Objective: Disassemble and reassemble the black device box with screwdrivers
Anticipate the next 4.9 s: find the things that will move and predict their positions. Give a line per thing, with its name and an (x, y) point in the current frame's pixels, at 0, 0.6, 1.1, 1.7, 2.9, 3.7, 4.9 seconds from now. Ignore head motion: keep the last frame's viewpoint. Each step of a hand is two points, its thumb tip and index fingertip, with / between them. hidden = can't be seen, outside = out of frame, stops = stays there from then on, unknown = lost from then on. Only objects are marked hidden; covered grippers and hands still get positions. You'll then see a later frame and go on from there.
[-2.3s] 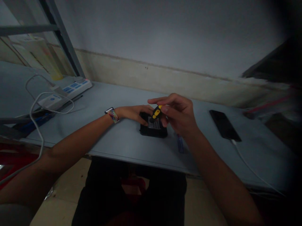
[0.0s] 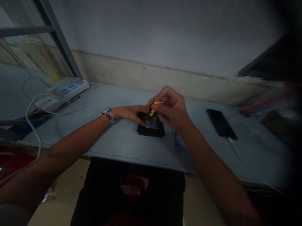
yellow and black screwdriver: (153, 110) (154, 112) (153, 112) (149, 113) (152, 110) (157, 105) (166, 103)
left hand: (145, 126)/(154, 121) (145, 127)/(154, 120) (146, 127)/(154, 121) (145, 127)/(155, 123) (145, 127)/(155, 122) (145, 127)/(153, 121) (141, 122)/(146, 113)
right hand: (150, 105)/(156, 101) (152, 105)/(159, 102) (151, 105)/(160, 103) (151, 106)/(157, 107) (147, 107)/(156, 104) (152, 104)/(154, 97) (162, 99)/(164, 103)

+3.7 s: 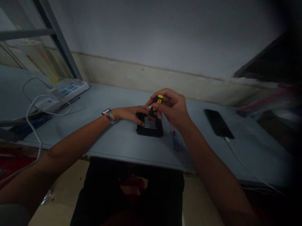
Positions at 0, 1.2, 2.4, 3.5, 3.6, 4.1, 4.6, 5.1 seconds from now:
yellow and black screwdriver: (156, 106) (165, 103) (165, 105) (173, 103) (173, 102) (178, 100) stops
left hand: (144, 127)/(152, 121) (140, 122)/(146, 114) (143, 134)/(153, 111) (132, 96)/(125, 98) (132, 95)/(125, 97) (130, 92)/(126, 97) (128, 89)/(125, 94) (131, 93)/(127, 95)
right hand: (151, 104)/(152, 98) (160, 99)/(162, 104) (162, 96)/(163, 102) (172, 89)/(171, 96) (172, 88)/(172, 95) (175, 87)/(176, 94) stops

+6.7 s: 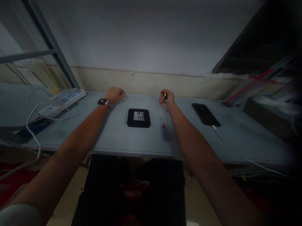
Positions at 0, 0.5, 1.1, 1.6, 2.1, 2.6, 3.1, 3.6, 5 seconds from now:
yellow and black screwdriver: (166, 97) (165, 97) (165, 97) (165, 97) (164, 98) (161, 94) (159, 93) (159, 93) (139, 93)
left hand: (124, 92)/(121, 95) (125, 94)/(122, 97) (125, 94)/(122, 97) (125, 94)/(122, 97) (125, 98)/(122, 102) (126, 98)/(122, 102) (126, 101)/(124, 103) (135, 117)/(139, 107) (139, 128)/(142, 110)
right hand: (162, 89)/(163, 93) (161, 89)/(163, 93) (161, 88)/(163, 92) (160, 88)/(163, 92) (161, 86)/(165, 92) (163, 88)/(164, 90) (160, 88)/(164, 91) (161, 88)/(163, 90) (137, 93)/(140, 84)

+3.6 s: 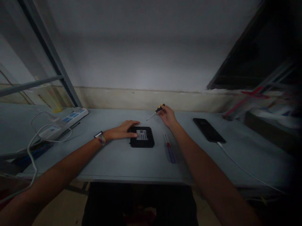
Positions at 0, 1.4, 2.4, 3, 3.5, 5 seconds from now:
yellow and black screwdriver: (159, 109) (140, 112) (139, 115) stops
left hand: (137, 136)/(140, 124) (141, 148)/(143, 128) stops
right hand: (160, 105)/(163, 107) (138, 113)/(141, 104) (138, 109)/(140, 109) (141, 110)/(137, 108) (133, 108)/(139, 105) (134, 108)/(138, 108)

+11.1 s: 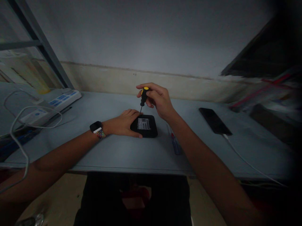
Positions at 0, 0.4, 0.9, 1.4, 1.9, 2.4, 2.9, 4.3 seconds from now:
yellow and black screwdriver: (144, 97) (145, 96) (148, 94) (150, 92) (149, 93) (154, 96) (166, 110) (164, 113)
tiny black screw: hidden hidden (139, 113) hidden hidden hidden (117, 111) (117, 111)
left hand: (143, 138)/(145, 115) (143, 138)/(145, 115) (140, 117)/(139, 114) (126, 113)/(125, 114) (116, 113)/(114, 112) (131, 111)/(130, 107) (152, 140)/(156, 121) (153, 140)/(156, 122)
right hand: (145, 92)/(137, 88) (146, 91)/(139, 87) (151, 85)/(143, 83) (154, 82)/(146, 81) (151, 84)/(144, 83) (156, 84)/(148, 85) (167, 103)/(160, 99) (169, 107)/(163, 108)

